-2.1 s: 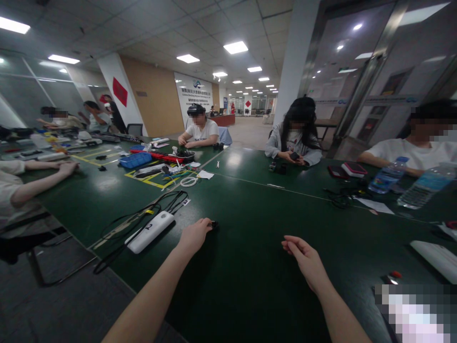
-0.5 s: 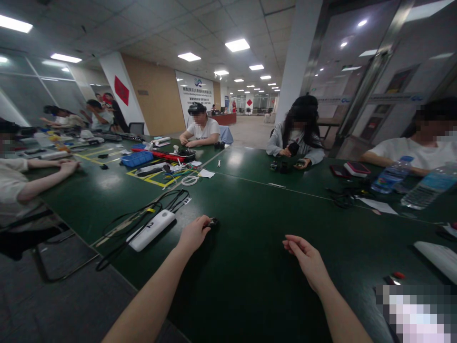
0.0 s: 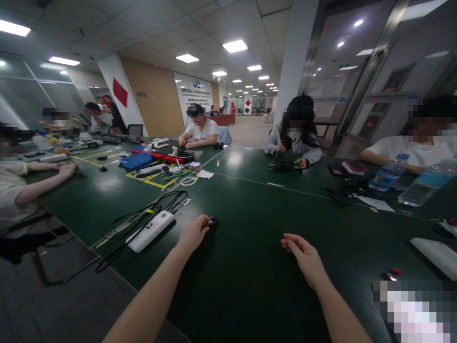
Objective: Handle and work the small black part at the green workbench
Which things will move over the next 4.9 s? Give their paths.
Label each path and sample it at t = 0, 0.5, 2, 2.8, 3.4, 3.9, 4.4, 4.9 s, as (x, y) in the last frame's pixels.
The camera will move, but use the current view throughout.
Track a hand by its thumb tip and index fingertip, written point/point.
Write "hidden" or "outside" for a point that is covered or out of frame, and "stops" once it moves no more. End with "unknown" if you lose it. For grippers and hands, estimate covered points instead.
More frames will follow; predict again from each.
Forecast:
small black plastic part: (212, 223) (212, 221) (203, 226) (262, 241) (270, 248) (274, 250) (275, 247) (266, 245)
tiny silver metal piece: hidden hidden hidden hidden (274, 251) (275, 251) (276, 247) (299, 234)
left hand: (208, 228)/(209, 221) (207, 225)/(209, 223) (197, 228)/(200, 218) (259, 250)/(260, 232) (268, 254)/(273, 241) (268, 254)/(274, 241) (268, 252)/(275, 242) (264, 252)/(270, 241)
right hand: (289, 241)/(284, 236) (289, 241)/(284, 236) (288, 241)/(283, 236) (294, 241)/(288, 235) (293, 246)/(288, 235) (284, 259)/(277, 245) (280, 255)/(278, 247) (305, 237)/(303, 231)

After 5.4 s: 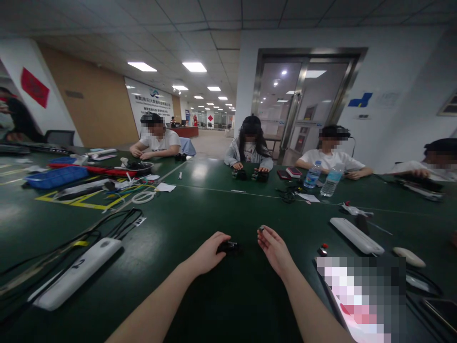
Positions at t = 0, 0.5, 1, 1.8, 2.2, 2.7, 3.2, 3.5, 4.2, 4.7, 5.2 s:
small black plastic part: (228, 247) (229, 247) (230, 247) (231, 246) (233, 245) (233, 246) (164, 238) stops
tiny silver metal piece: (261, 229) (257, 230) (254, 230) (237, 241) (234, 244) (236, 245) hidden hidden hidden hidden hidden
left hand: (225, 255)/(233, 241) (225, 255)/(233, 240) (225, 255)/(234, 240) (227, 256)/(236, 239) (235, 251)/(237, 243) (233, 252)/(235, 249) (163, 240)/(164, 237) (160, 240)/(162, 237) (156, 244)/(158, 239) stops
right hand: (264, 231)/(263, 227) (260, 232)/(259, 228) (256, 233)/(256, 228) (240, 245)/(238, 239) (238, 248)/(234, 242) (242, 244)/(238, 238) (248, 237)/(242, 239) (248, 239)/(242, 240) (247, 240)/(242, 241) stops

